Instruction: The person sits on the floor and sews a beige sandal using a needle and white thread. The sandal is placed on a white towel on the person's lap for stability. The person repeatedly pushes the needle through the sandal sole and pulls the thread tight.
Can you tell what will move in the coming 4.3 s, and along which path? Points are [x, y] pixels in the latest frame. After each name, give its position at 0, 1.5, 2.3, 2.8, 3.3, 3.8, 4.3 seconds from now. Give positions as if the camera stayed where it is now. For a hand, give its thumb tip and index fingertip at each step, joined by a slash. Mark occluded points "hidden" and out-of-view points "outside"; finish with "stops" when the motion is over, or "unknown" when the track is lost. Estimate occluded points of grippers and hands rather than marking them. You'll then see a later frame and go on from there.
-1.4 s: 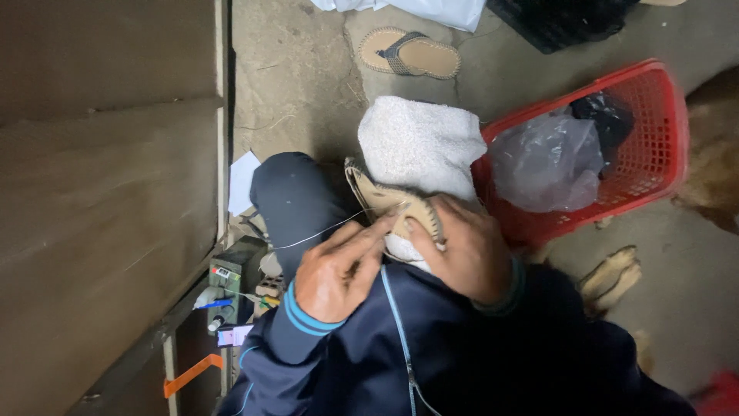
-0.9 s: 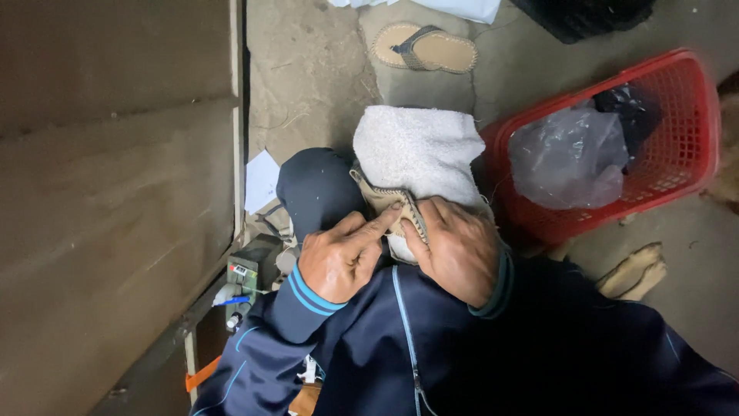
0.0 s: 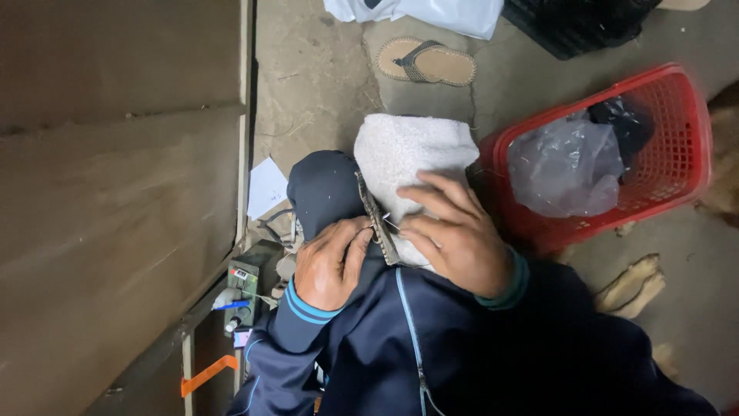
beige sandal with dark strap: [376, 220] [381, 221] [379, 224] [393, 219] stops
sewing awl needle with handle: [379, 221] [342, 236] [371, 245] [366, 240] [368, 246] [369, 252] [370, 257]
white thread: [387, 218] [364, 233] [317, 244] [386, 224] [384, 229] [335, 251] [384, 226]
left hand: [363, 226]/[374, 230] [343, 242]/[346, 262] [374, 248]/[375, 259] [377, 232]/[367, 248] [395, 276]/[396, 272] [226, 326]/[221, 335] [377, 244]/[376, 230]
right hand: [404, 230]/[402, 224] [444, 261]/[433, 276] [392, 250]/[409, 237] [418, 240]/[427, 227] [422, 240]/[427, 226] [424, 239]/[431, 223] [425, 233]/[431, 223]

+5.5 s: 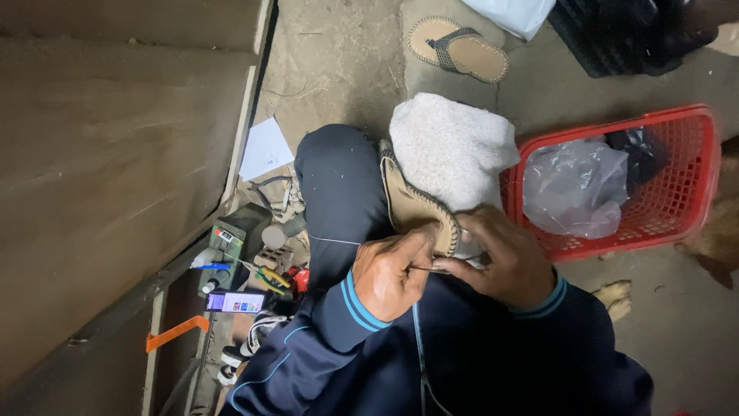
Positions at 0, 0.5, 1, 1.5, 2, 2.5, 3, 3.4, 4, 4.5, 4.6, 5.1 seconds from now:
beige sandal with dark strap: [416, 206] [434, 210] [452, 201] [455, 201] [455, 202] [425, 197] [417, 186] [402, 204] [402, 209] [405, 210] [404, 212] [401, 215]
sewing awl needle with handle: [418, 268] [417, 254] [463, 218] [492, 215] [492, 215] [419, 217] [404, 212] [392, 207] [393, 206] [402, 207] [400, 209] [357, 225]
white thread: [341, 242] [334, 244] [364, 232] [397, 223] [393, 224] [403, 216] [413, 207] [420, 201] [410, 204] [418, 204] [415, 207] [372, 212]
left hand: [431, 239]/[423, 264] [433, 239]/[437, 248] [454, 237]/[470, 206] [476, 245]/[493, 221] [477, 239]/[491, 220] [402, 235]/[422, 218] [414, 215]/[438, 199] [386, 216]/[400, 205] [391, 211]/[396, 210] [397, 211]/[401, 214] [398, 213]/[400, 215] [364, 220]/[333, 228]
right hand: [431, 261]/[450, 219] [466, 241]/[483, 227] [488, 213]/[485, 204] [495, 217]/[492, 213] [493, 215]/[491, 213] [431, 216]/[451, 223] [424, 211]/[451, 211] [422, 223]/[437, 206] [425, 219]/[423, 213] [439, 206]/[425, 195] [423, 213]/[417, 195] [430, 217]/[421, 185]

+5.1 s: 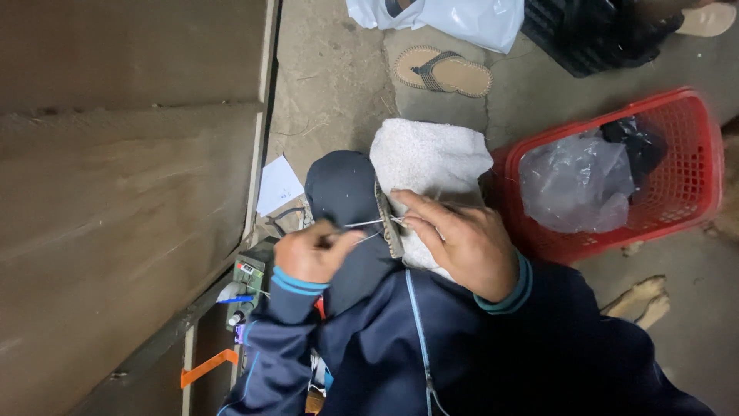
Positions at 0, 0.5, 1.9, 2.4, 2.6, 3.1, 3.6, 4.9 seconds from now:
beige sandal with dark strap: [388, 222] [389, 219] [388, 229] [405, 215] [416, 209] [423, 202] [408, 208] [413, 201]
sewing awl needle with handle: [356, 239] [358, 237] [386, 280] [405, 229] [399, 229] [208, 300] [388, 228] [404, 242]
white thread: [365, 224] [372, 235] [344, 253] [401, 205] [409, 207] [298, 232] [324, 210] [362, 224]
left hand: [361, 234]/[334, 245] [344, 232]/[358, 253] [393, 268]/[380, 295] [404, 213]/[399, 219] [408, 223]/[404, 223] [118, 273]/[143, 291] [398, 221]/[384, 190] [428, 248]/[430, 245]
right hand: [415, 220]/[402, 192] [433, 246]/[409, 253] [408, 250]/[425, 245] [428, 234]/[440, 232] [446, 230]/[460, 230] [470, 222]/[495, 231] [437, 230]/[453, 227] [449, 221]/[463, 221]

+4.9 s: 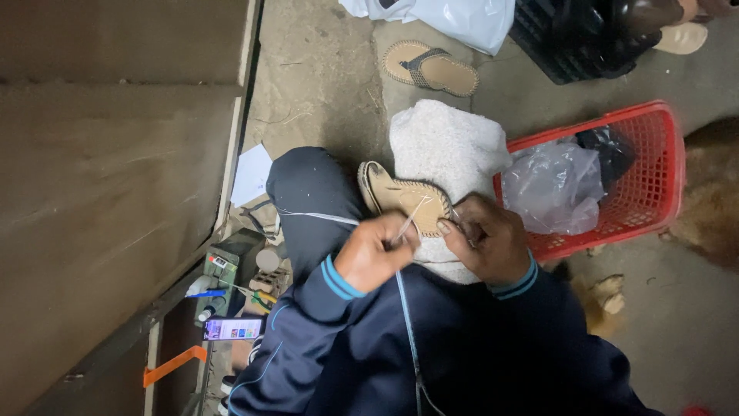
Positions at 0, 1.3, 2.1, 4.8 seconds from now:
beige sandal with dark strap: [406, 201] [396, 212] [428, 207] [497, 207]
sewing awl needle with handle: [395, 242] [387, 261] [388, 244] [452, 194]
white thread: [352, 222] [340, 213] [335, 213] [329, 192]
left hand: [418, 248]/[421, 246] [408, 241]/[415, 229] [406, 232]/[416, 216] [464, 200]/[464, 177]
right hand: [442, 223]/[456, 223] [423, 265]/[435, 227] [469, 220]/[480, 212] unknown

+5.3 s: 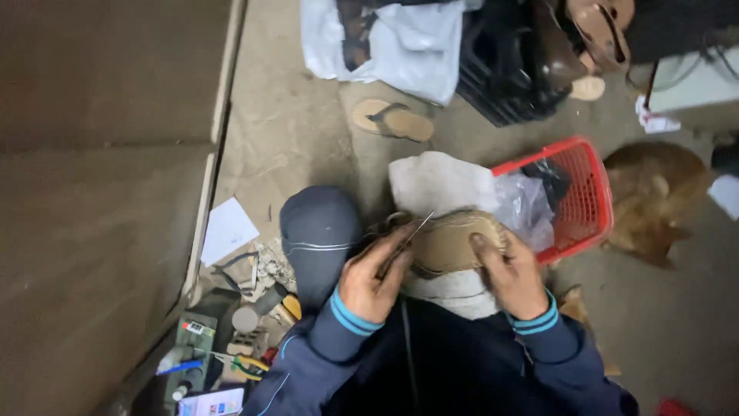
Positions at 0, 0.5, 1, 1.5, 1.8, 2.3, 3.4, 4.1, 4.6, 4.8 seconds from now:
beige sandal with dark strap: [446, 243] [443, 225] [435, 234] [393, 243] [391, 237] [380, 246] [378, 252] stops
sewing awl needle with handle: [410, 237] [468, 224] [463, 233] [428, 235] [407, 236] [371, 238] [373, 243] [286, 276] [328, 269] [348, 265]
white thread: [318, 246] [318, 246] [318, 246] [318, 246] [318, 246] [372, 236] [375, 239] [331, 250] [331, 244] [346, 242]
left hand: [408, 251]/[415, 227] [458, 251]/[462, 226] [452, 262]/[458, 236] [374, 267]/[388, 245] [377, 253]/[392, 237] [367, 250]/[380, 238] [371, 246]/[373, 248] [310, 273]/[280, 289] [333, 270]/[340, 283] [364, 261]/[360, 254]
right hand: [476, 238]/[472, 228] [476, 229]/[468, 226] [468, 236]/[460, 233] [395, 241]/[416, 250] [390, 239]/[419, 247] [429, 233]/[432, 218] [399, 251]/[381, 227] [404, 242]/[395, 236] [461, 291]/[443, 288] [388, 283]/[382, 238]

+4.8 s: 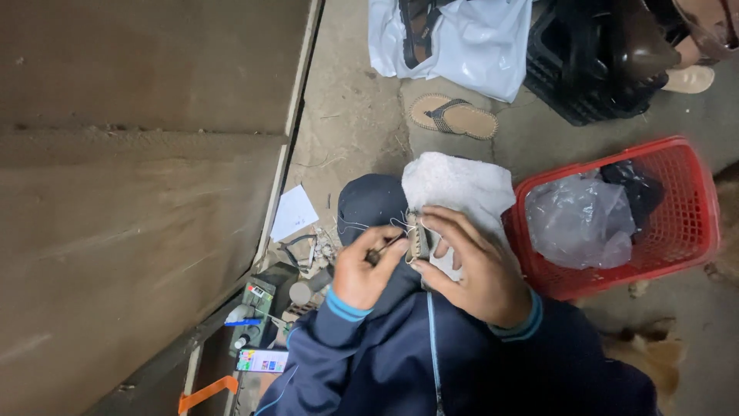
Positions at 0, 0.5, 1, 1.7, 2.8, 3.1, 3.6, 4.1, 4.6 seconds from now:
beige sandal with dark strap: [415, 238] [409, 242] [432, 235] [431, 233] [432, 233] [435, 233] stops
sewing awl needle with handle: [387, 244] [380, 298] [415, 232] [238, 285] [271, 255] [403, 239] [421, 262] [436, 258] [436, 257]
white thread: [390, 228] [373, 227] [417, 218] [335, 255] [370, 227] [423, 223] [520, 208] [373, 230] [370, 233]
left hand: [402, 243]/[399, 236] [405, 281]/[395, 293] [416, 226]/[418, 219] [249, 288]/[238, 284] [291, 250]/[279, 229] [413, 238]/[414, 214] [426, 253]/[441, 227] [444, 238]/[457, 222] [444, 242]/[457, 227]
right hand: [420, 264]/[421, 220] [409, 264]/[433, 256] [447, 253]/[474, 255] [448, 250]/[473, 249] [450, 248]/[464, 246] [451, 248]/[462, 242] [605, 182]/[599, 195] [456, 260]/[472, 241] [459, 248]/[485, 262]

